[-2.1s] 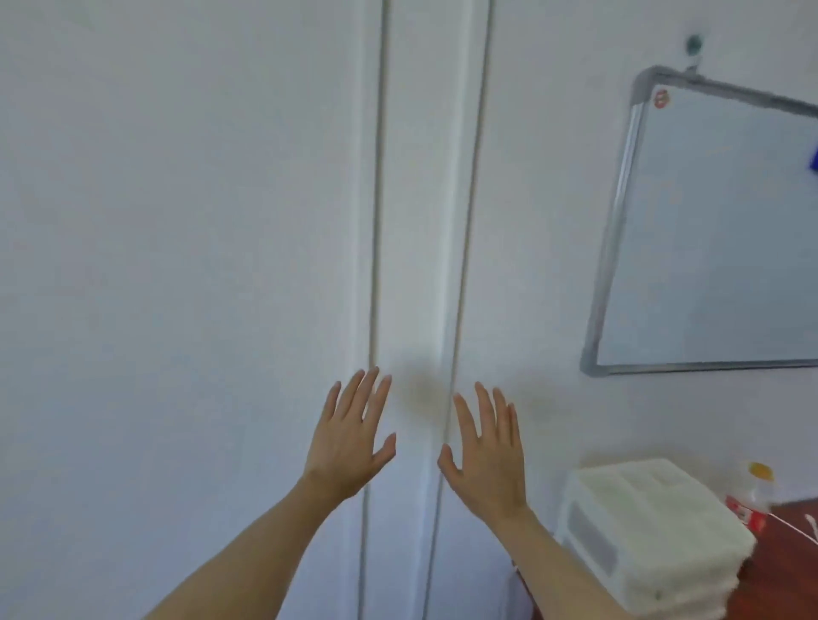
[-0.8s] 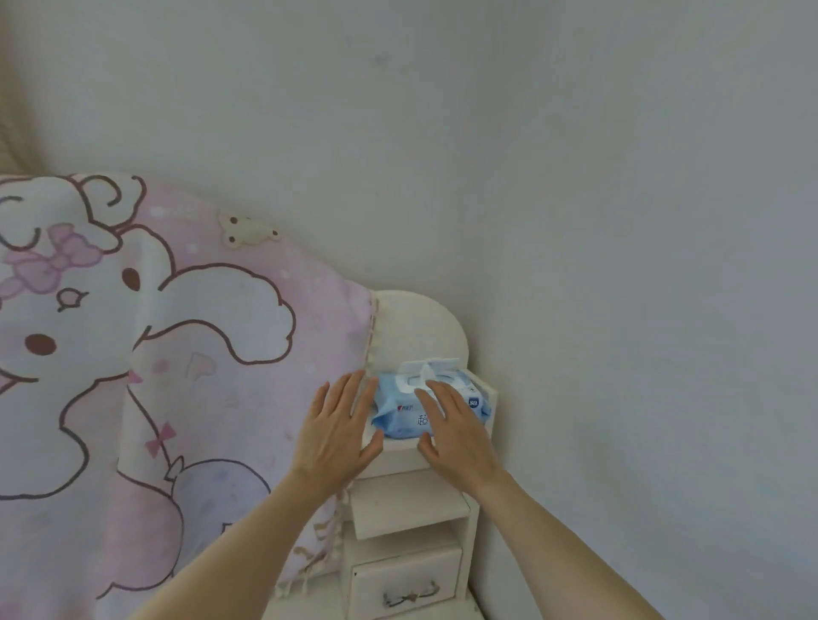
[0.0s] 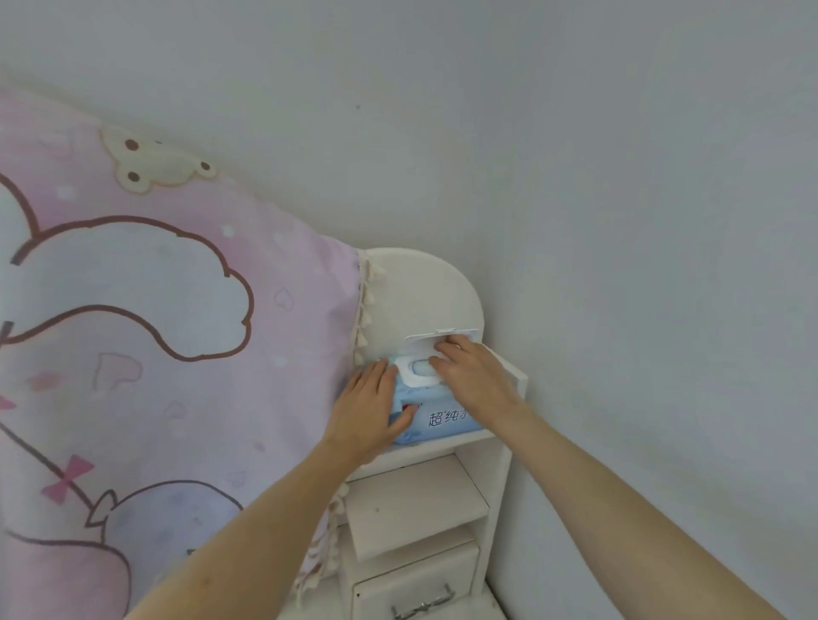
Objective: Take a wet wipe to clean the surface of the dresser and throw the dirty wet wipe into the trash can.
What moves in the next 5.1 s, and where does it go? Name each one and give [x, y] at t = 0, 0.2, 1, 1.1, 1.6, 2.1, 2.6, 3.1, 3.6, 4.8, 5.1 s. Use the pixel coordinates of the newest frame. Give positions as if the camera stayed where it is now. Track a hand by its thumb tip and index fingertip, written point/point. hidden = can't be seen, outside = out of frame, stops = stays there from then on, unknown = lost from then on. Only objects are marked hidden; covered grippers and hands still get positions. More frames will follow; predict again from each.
white wet wipe: [423, 368] [431, 372] [475, 371] [488, 370] outside outside outside outside outside outside outside
left hand: [410, 406]/[387, 389] [411, 408]/[386, 395] [422, 404]/[393, 369] [420, 404]/[394, 369] outside/[319, 565] outside outside outside outside outside outside
right hand: [448, 372]/[440, 367] [470, 397]/[455, 382] [499, 353]/[476, 343] [523, 339]/[495, 326] [471, 508]/[459, 505] outside outside outside outside outside outside

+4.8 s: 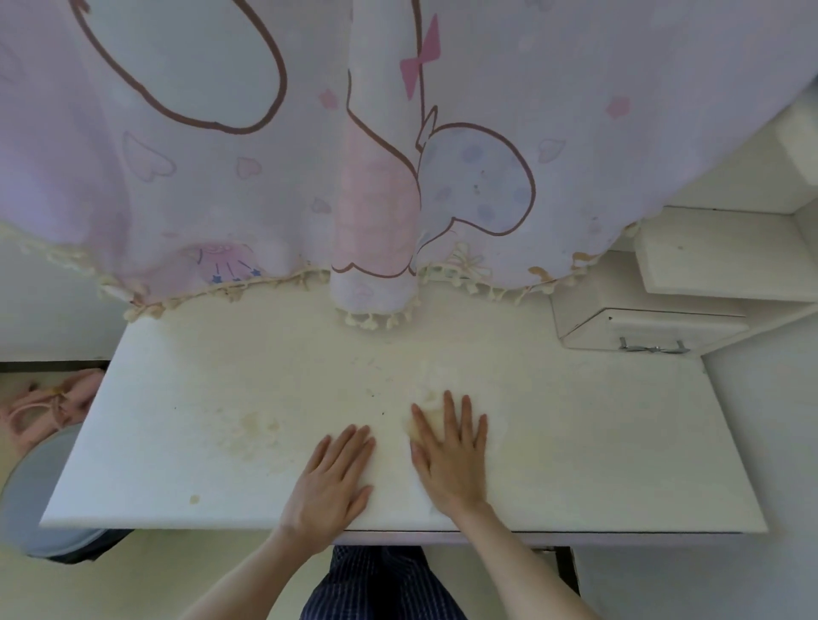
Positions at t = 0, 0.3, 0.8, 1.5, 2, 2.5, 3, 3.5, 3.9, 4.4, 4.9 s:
white wet wipe: [450, 424] [548, 428] [384, 441] [265, 439] [184, 419] [209, 458] [94, 415] [63, 489] [41, 509] outside outside
left hand: [368, 472]/[364, 443] [366, 473]/[362, 442] [294, 447]/[283, 421] [126, 444]/[137, 422] [114, 443]/[133, 424] [103, 455]/[117, 417] [20, 482]/[41, 453] [2, 534]/[2, 495] outside outside outside
right hand: [415, 441]/[420, 411] [522, 437]/[527, 411] [354, 454]/[363, 419] [261, 434]/[271, 405] [156, 447]/[171, 414] [195, 450]/[230, 421] [81, 452]/[95, 420] [98, 558]/[87, 507] [143, 551]/[64, 505] [11, 598]/outside outside

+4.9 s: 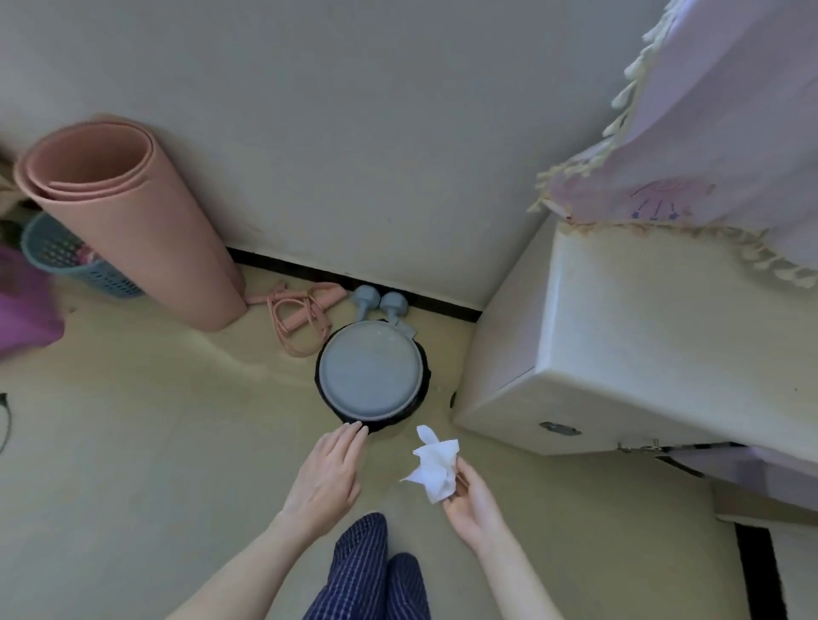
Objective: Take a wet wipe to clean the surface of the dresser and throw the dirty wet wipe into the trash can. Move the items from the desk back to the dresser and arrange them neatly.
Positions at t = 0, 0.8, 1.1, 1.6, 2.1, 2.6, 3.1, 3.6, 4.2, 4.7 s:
white wet wipe: [435, 464] [371, 447] [370, 447] [377, 451] [364, 385] hidden hidden hidden hidden hidden
round grey-blue trash can lid: [371, 371] [371, 371] [371, 371] [369, 364] [377, 344] [370, 369] [365, 366] [365, 366] hidden hidden
left hand: [346, 495]/[359, 441] [329, 423]/[347, 400] [340, 424]/[360, 397] [344, 412]/[356, 386] [367, 368]/[370, 353] [344, 420]/[360, 392] [361, 408]/[380, 372] [488, 389]/[530, 335] unknown
right hand: [454, 460]/[437, 451] [382, 453]/[378, 446] [383, 452]/[378, 446] [388, 456]/[384, 450] [400, 395]/[387, 392] [407, 464]/[400, 458] [422, 445]/[436, 429] [558, 432]/[604, 407] unknown

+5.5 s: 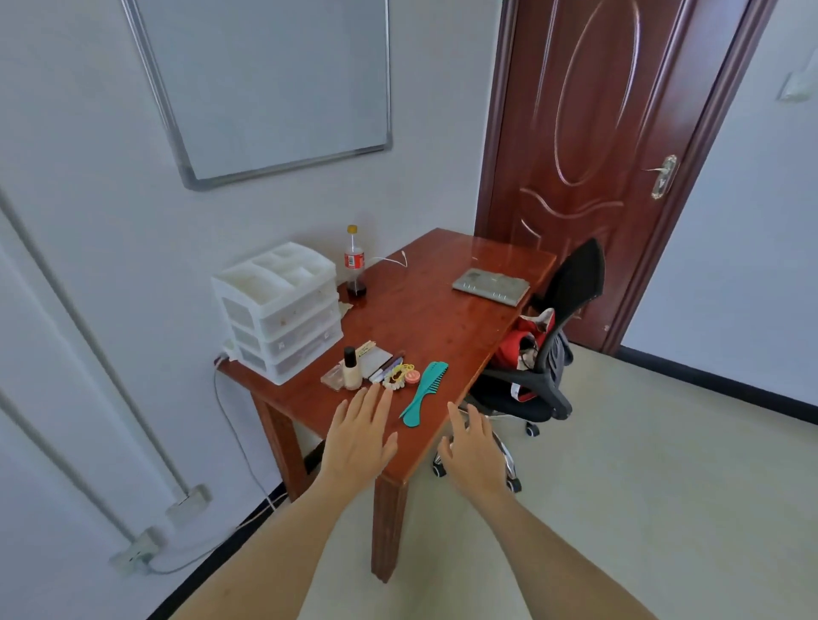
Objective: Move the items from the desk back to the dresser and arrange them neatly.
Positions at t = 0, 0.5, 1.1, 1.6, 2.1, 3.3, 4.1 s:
teal comb: [424, 391] [424, 391] [445, 387] [450, 378] [371, 316] hidden hidden
small round pink jar: [412, 377] [412, 377] [412, 366] [412, 357] [323, 319] hidden hidden
left hand: [400, 425]/[389, 383] [395, 385]/[390, 363] [401, 404]/[412, 387] [409, 378]/[411, 361] [329, 320]/[320, 323] unknown
right hand: [442, 429]/[452, 397] [407, 394]/[428, 374] [431, 420]/[438, 394] [444, 379]/[446, 359] [366, 331]/[367, 319] unknown

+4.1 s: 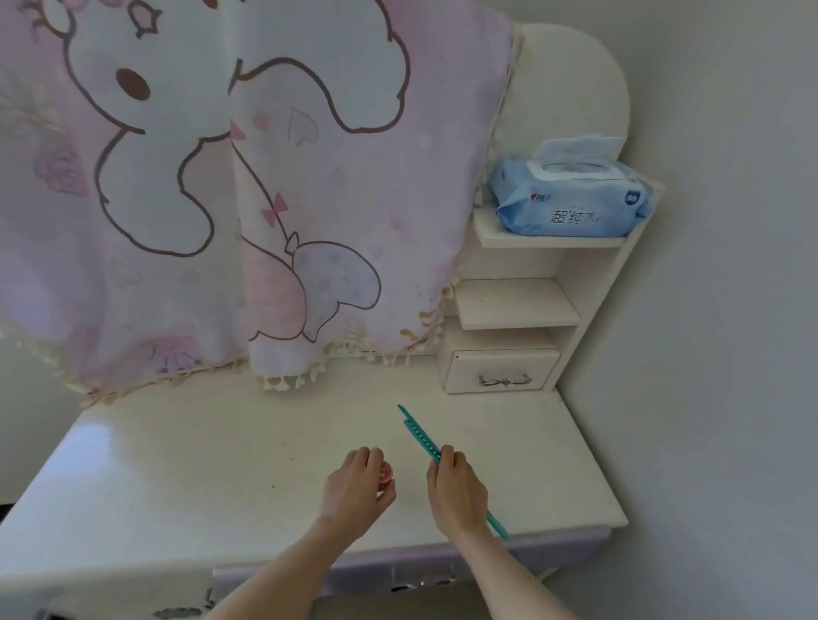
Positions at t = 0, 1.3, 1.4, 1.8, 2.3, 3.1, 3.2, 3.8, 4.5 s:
teal comb: [447, 468] [435, 452] [435, 452] [434, 445] stops
small round pink jar: [383, 476] [415, 430] [414, 430] stops
left hand: [394, 479]/[382, 467] [419, 431]/[413, 415] [414, 435]/[412, 410] [416, 441]/[412, 403] [564, 460]/[589, 412] unknown
right hand: [430, 457]/[440, 452] [428, 483]/[436, 474] [429, 477]/[437, 471] [444, 463]/[455, 428] [594, 499]/[624, 482] unknown

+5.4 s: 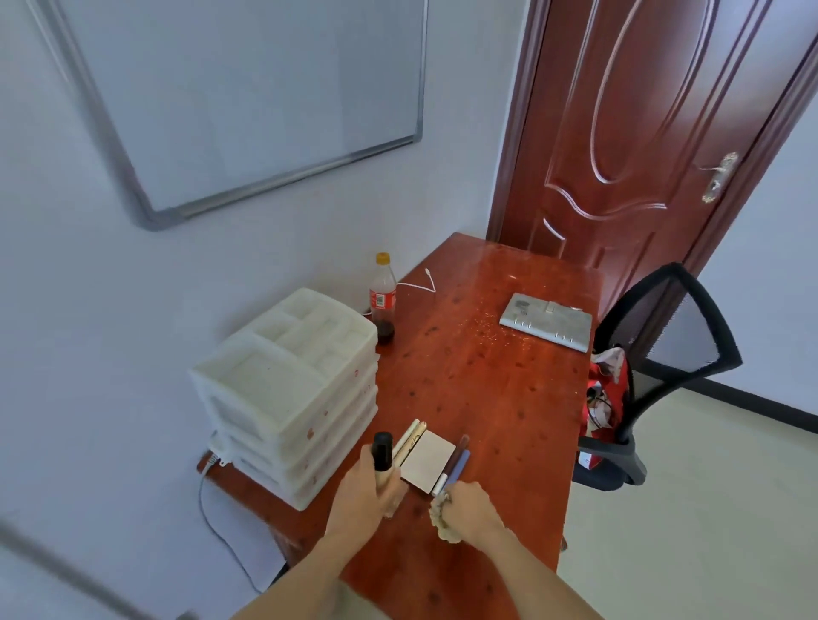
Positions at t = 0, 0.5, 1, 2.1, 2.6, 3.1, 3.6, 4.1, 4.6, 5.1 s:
foundation bottle with black cap: [382, 461] outside hidden hidden hidden hidden hidden hidden hidden hidden
bunch of cream and yellow hair ties: [444, 516] outside hidden hidden hidden hidden hidden hidden hidden hidden
left hand: [399, 472]/[389, 470] outside unknown
right hand: [453, 503]/[444, 512] outside unknown

